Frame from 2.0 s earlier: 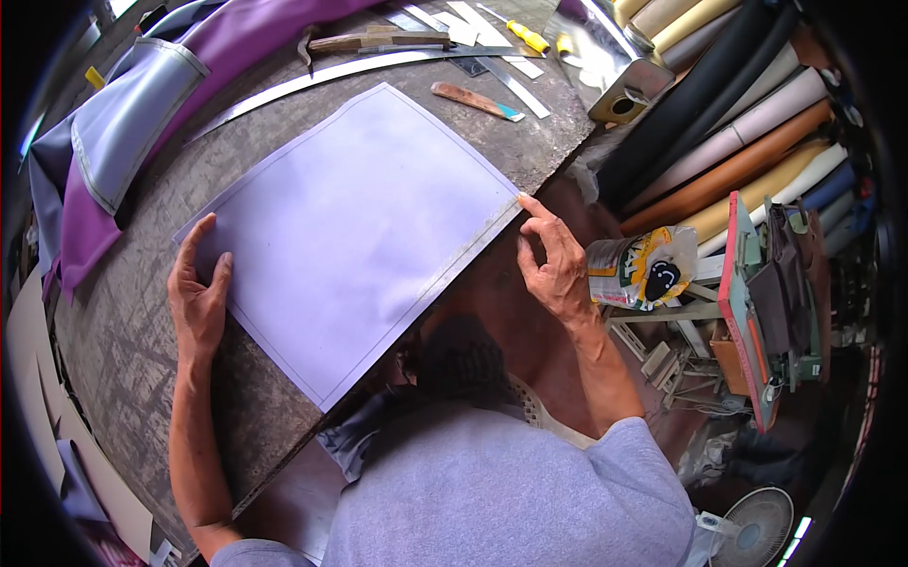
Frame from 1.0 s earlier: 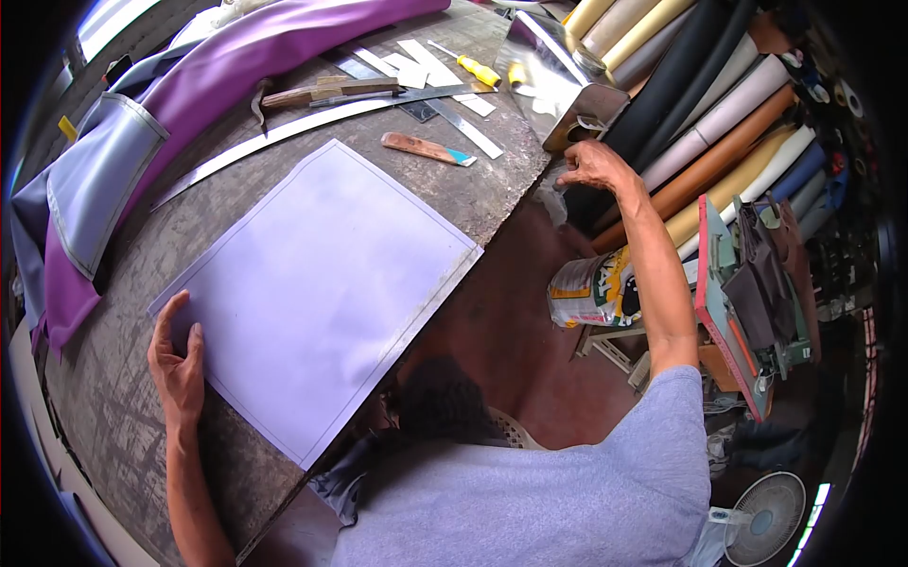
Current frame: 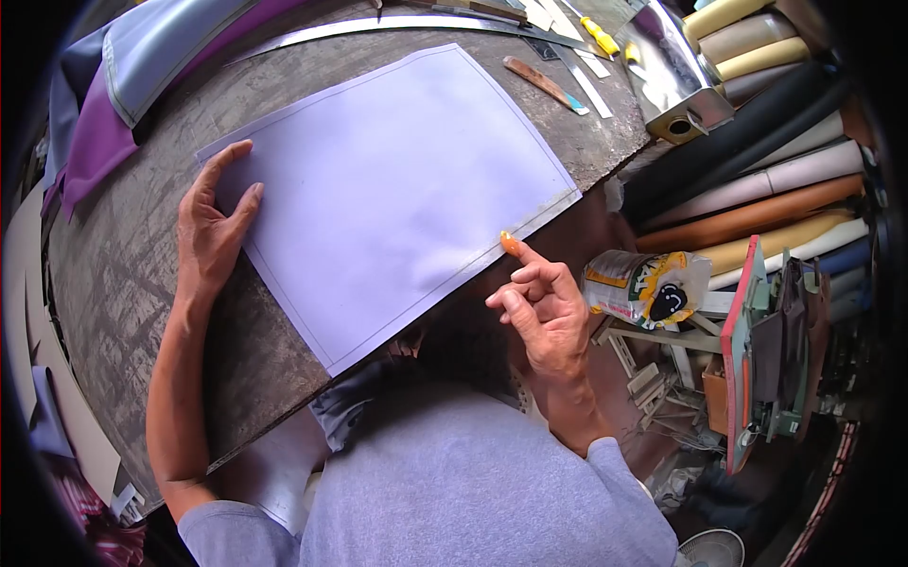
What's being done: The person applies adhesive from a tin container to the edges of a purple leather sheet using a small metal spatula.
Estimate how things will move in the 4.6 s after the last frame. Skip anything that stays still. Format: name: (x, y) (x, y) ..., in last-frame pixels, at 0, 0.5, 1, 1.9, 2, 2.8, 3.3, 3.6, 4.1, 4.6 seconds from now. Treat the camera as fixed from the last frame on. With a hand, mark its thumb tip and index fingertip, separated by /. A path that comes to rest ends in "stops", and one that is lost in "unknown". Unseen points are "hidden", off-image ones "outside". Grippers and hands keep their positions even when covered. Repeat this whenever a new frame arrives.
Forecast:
light purple leather sheet: (393, 194) (376, 204) (365, 209) (349, 208) (349, 208) (356, 210) (360, 210) (363, 213) (361, 210) (380, 194)
right hand: (508, 294)/(517, 275) (432, 333)/(434, 330) (408, 351)/(414, 345) (373, 390)/(374, 391) (370, 381)/(370, 379) (372, 418)/(370, 409) (423, 349)/(431, 343) (395, 376)/(401, 375) (405, 357)/(417, 369) (520, 277)/(528, 265)

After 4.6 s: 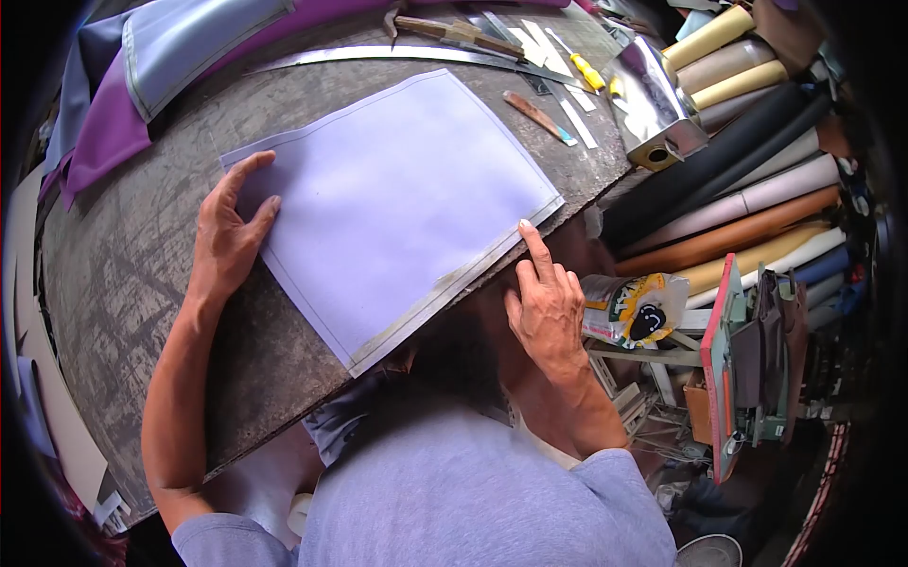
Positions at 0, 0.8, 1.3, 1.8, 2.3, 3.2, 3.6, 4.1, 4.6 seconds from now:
light purple leather sheet: (396, 210) (417, 204) (441, 145) (434, 165) (442, 169) (438, 171) stops
left hand: (273, 203)/(269, 156) (425, 114)/(418, 101) (356, 88)/(357, 76) (342, 127)/(347, 107) (352, 123)/(355, 108) (351, 127)/(350, 113) stops
right hand: (517, 290)/(525, 279) (573, 248)/(581, 240) (638, 257)/(649, 251) (634, 193)/(652, 192) (643, 188)/(656, 183) (566, 240)/(573, 231) (541, 266)/(547, 261) (490, 311)/(494, 310) (454, 352)/(456, 349)

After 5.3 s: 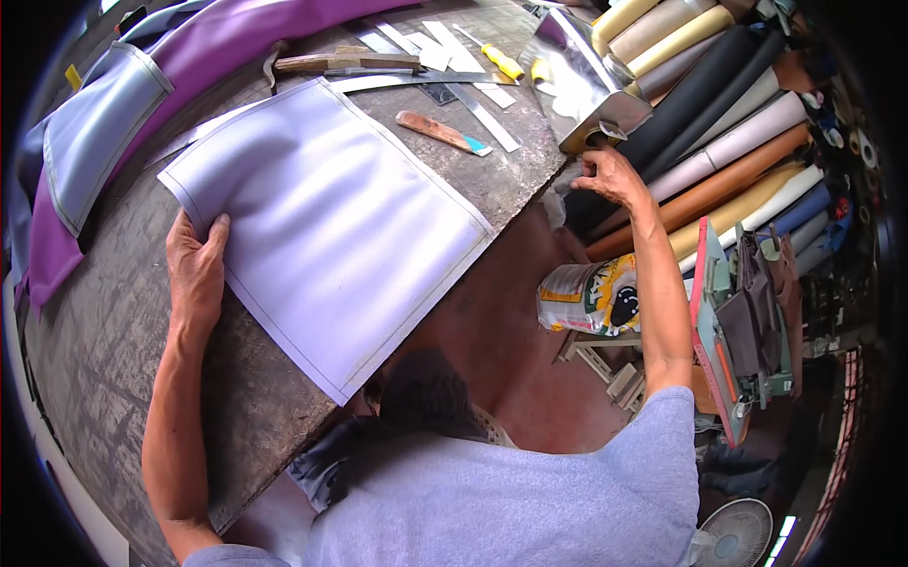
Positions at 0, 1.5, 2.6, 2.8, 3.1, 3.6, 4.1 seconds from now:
right hand: (577, 186)/(592, 172) (424, 341)/(431, 337) (362, 410)/(371, 414) (373, 431)/(378, 428) (434, 351)/(434, 348) (386, 407)/(395, 412) (487, 290)/(494, 288)

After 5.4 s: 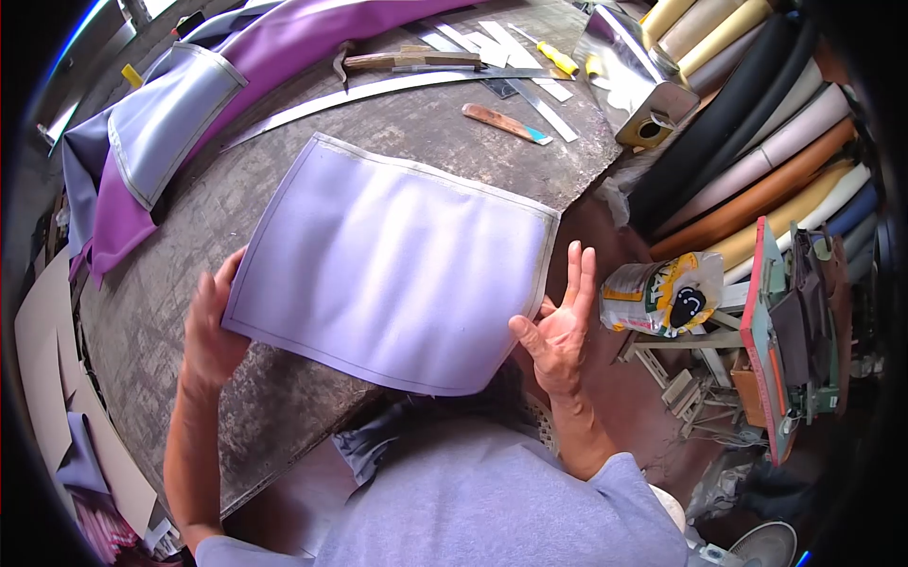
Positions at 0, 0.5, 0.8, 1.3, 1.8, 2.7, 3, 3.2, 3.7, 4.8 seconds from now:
light purple leather sheet: (394, 265) (431, 238) (415, 236) (406, 229) (411, 226) (408, 227) stops
left hand: (202, 266)/(260, 245) (319, 208)/(320, 187) (304, 246)/(304, 234) (295, 243)/(294, 229) (297, 235)/(299, 217) (296, 233)/(299, 221) (297, 232)/(297, 219) (294, 233)/(293, 221) stops
right hand: (512, 322)/(591, 248) (565, 206)/(561, 117) (516, 150)/(515, 82) (601, 149)/(601, 108) (629, 177)/(644, 168) (625, 185)/(636, 186) (574, 235)/(579, 218) (563, 231)/(567, 217) (536, 270)/(537, 258) (566, 236)/(567, 227)

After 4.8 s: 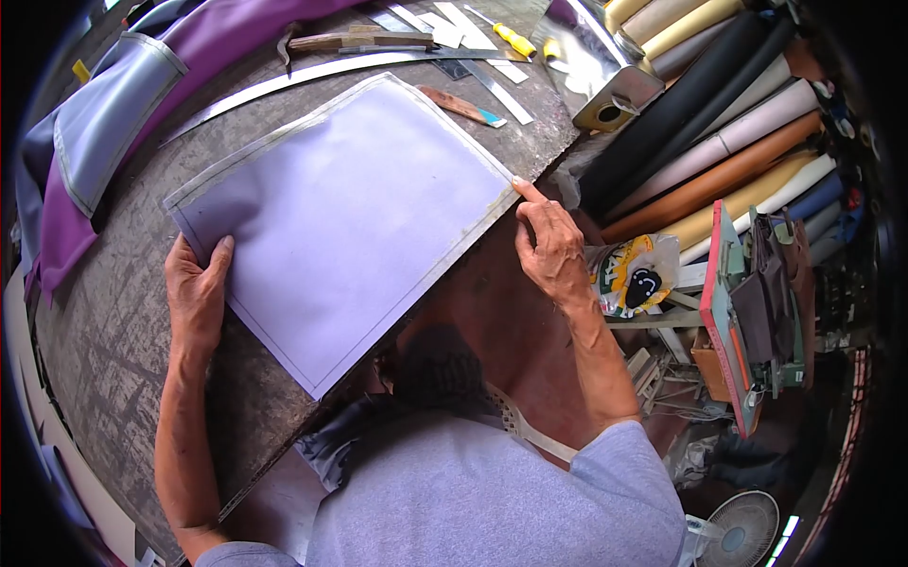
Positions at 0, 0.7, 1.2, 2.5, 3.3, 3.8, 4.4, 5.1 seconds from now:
light purple leather sheet: (346, 224) (346, 224) (346, 224) (343, 231) (332, 241) (323, 245) stops
right hand: (522, 223)/(523, 213) (517, 241)/(523, 227) (475, 304)/(475, 288) (555, 241)/(555, 233) (415, 336)/(419, 326) (371, 388)/(370, 389) (354, 416)/(352, 416) (377, 386)/(376, 379)

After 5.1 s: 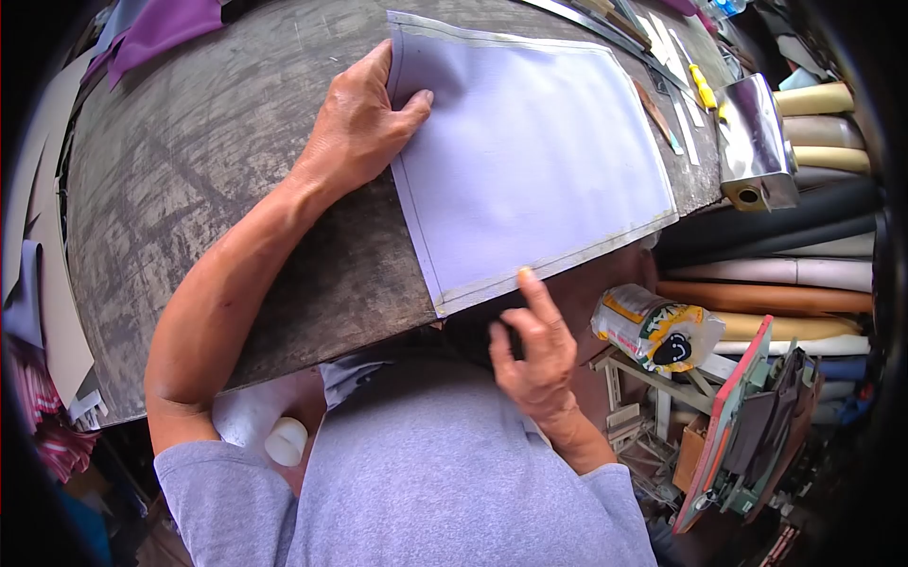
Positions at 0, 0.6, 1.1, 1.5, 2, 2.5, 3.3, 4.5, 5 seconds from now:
light purple leather sheet: (525, 159) (535, 165) (534, 165) (534, 166) (540, 159) (542, 158) (535, 162) (534, 181) (516, 172)
left hand: (428, 93)/(425, 68) (430, 91)/(430, 63) (427, 92)/(427, 65) (429, 91)/(429, 61) (426, 95)/(428, 64) (430, 92)/(428, 62) (427, 94)/(427, 66) (489, 14)/(461, 21) (575, 41)/(569, 19)
right hand: (494, 326)/(507, 319) (557, 302)/(568, 293) (533, 316)/(534, 320) (555, 303)/(562, 305) (642, 261)/(649, 252) (665, 251)/(675, 243) (621, 282)/(626, 283) (644, 314)/(680, 253) (545, 343)/(643, 279)

